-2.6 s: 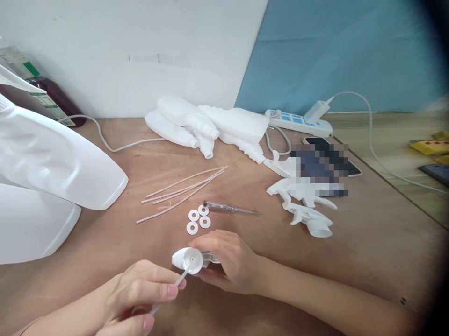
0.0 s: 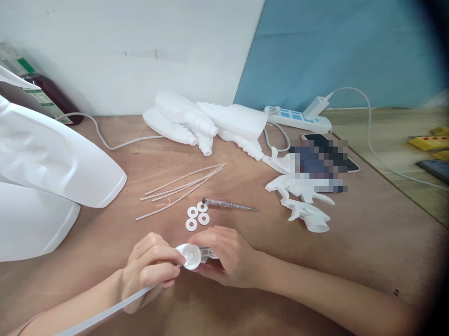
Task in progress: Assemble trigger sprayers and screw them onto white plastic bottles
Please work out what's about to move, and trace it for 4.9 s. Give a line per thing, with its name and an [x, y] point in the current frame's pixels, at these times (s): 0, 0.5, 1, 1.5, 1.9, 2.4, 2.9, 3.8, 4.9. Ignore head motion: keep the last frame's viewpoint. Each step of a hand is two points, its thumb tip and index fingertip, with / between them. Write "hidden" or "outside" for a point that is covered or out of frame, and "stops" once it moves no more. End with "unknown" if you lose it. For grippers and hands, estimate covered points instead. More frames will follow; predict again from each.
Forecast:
white trigger sprayer head: [192, 256] [192, 256] [193, 257] [194, 257] [195, 258] [197, 263] [193, 245] [158, 220] [154, 220]
thin plastic dip tube: [119, 306] [88, 289] [90, 260] [92, 242] [149, 305] [152, 309] [180, 164] [232, 168] [225, 167]
white plastic bottle: [239, 119] [239, 119] [239, 119] [239, 119] [239, 119] [239, 119] [239, 119] [239, 119] [247, 92]
left hand: [169, 277]/[178, 272] [179, 268]/[185, 263] [180, 258]/[188, 255] [190, 254]/[191, 258] [190, 255]/[185, 267] [189, 255]/[182, 272] [196, 259]/[191, 226] [155, 203]/[167, 189] [153, 198]/[160, 203]
right hand: [192, 267]/[191, 246] [191, 268]/[190, 248] [191, 267]/[190, 247] [191, 268]/[189, 246] [191, 269]/[190, 248] [192, 267]/[188, 249] [194, 263]/[196, 235] [250, 142]/[256, 110] [255, 112]/[270, 91]

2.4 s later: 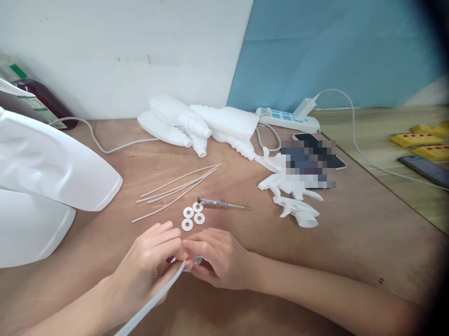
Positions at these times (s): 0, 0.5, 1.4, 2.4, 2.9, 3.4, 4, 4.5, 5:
white trigger sprayer head: [192, 260] [188, 243] [154, 221] [150, 221] [153, 219] [153, 219] [150, 222] [154, 224] [151, 221]
thin plastic dip tube: [149, 306] [174, 165] [223, 169] [217, 167] [219, 169] [210, 181] hidden hidden hidden
white plastic bottle: [230, 121] [230, 121] [230, 121] [237, 96] hidden hidden [238, 186] [235, 191] [231, 189]
left hand: [184, 253]/[178, 270] [191, 257]/[186, 225] [151, 204]/[163, 191] [148, 199]/[156, 205] [151, 201]/[160, 199] [151, 201]/[161, 199] [156, 204]/[160, 202] [161, 211]/[162, 209] [163, 211]/[160, 206]
right hand: [187, 265]/[183, 248] [189, 261]/[191, 234] [242, 143]/[247, 112] [245, 114]/[258, 94] unknown

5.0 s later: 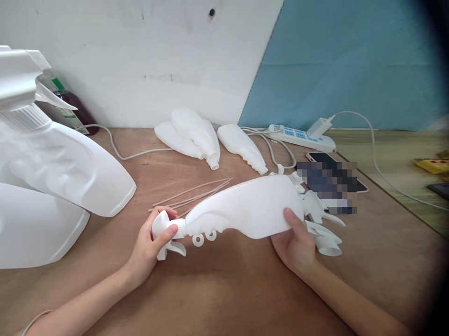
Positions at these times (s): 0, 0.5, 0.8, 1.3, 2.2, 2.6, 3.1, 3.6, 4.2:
left hand: [178, 224]/[174, 218] [178, 221]/[172, 220] [184, 230]/[174, 216] [178, 224]/[171, 218] [179, 225]/[173, 217] [179, 225]/[173, 219] [180, 224]/[173, 218] [179, 224]/[172, 220] [180, 234]/[173, 225]

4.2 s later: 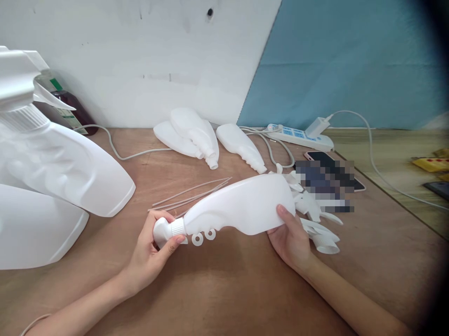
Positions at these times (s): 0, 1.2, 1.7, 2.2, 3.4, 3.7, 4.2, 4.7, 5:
white trigger sprayer head: [166, 231] [167, 270] hidden [182, 166] hidden [143, 133] [202, 75] [123, 59] [132, 69]
white plastic bottle: [242, 204] [243, 215] [254, 210] [258, 202] [253, 227] [246, 214] [249, 188] [156, 141] [157, 148]
left hand: [179, 233]/[173, 225] [176, 265]/[184, 298] [204, 250]/[154, 206] [255, 177]/[218, 87] unknown
right hand: [277, 203]/[270, 186] [278, 201]/[264, 190] [281, 202]/[263, 196] [273, 212]/[249, 212] [270, 243]/[234, 239] [269, 233]/[235, 221] [269, 227]/[245, 221] [266, 233]/[239, 218] [267, 236]/[240, 221]

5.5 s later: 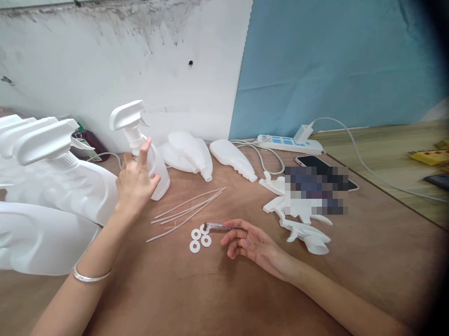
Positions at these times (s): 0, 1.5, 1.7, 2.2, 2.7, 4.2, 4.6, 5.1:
white trigger sprayer head: [128, 118] [113, 117] [113, 117] [106, 116] stops
white plastic bottle: [154, 168] [138, 157] [138, 157] [137, 167] stops
white trigger sprayer head: [277, 205] [277, 205] [277, 205] [277, 205] [277, 205] [236, 209] [233, 209] [206, 244]
left hand: [156, 171]/[147, 140] [167, 175]/[164, 163] [185, 190]/[178, 182] [176, 188]/[169, 184] [172, 187]/[167, 184] [194, 248]/[200, 242] [190, 251]/[200, 255] [187, 259]/[201, 256]
right hand: [240, 240]/[227, 227] [244, 244]/[226, 228] [244, 243]/[227, 228] [247, 245]/[227, 228] [246, 245]/[227, 228] [251, 221]/[243, 207] [244, 218]/[240, 208] [226, 261]/[221, 251]

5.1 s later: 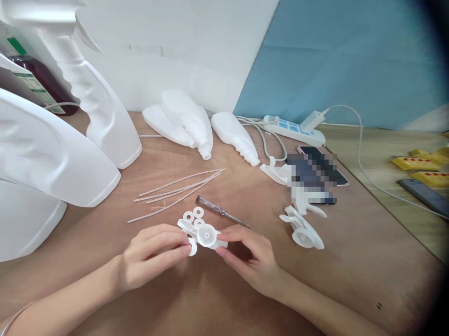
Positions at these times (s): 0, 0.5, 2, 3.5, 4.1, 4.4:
white trigger sprayer head: [204, 234] [199, 252] [206, 248] stops
white ring gasket: [192, 246] [199, 257] [208, 253] [208, 253] [206, 253] [206, 249]
left hand: [179, 251]/[199, 251] [182, 273]/[209, 271] [196, 265]/[204, 260] [187, 250]/[202, 254] [188, 249]/[204, 254] [185, 248]/[207, 246]
right hand: [222, 251]/[219, 240] [212, 263]/[208, 253] [215, 258]/[210, 250] [212, 265]/[207, 254] [213, 259]/[206, 254] [212, 255]/[205, 251]

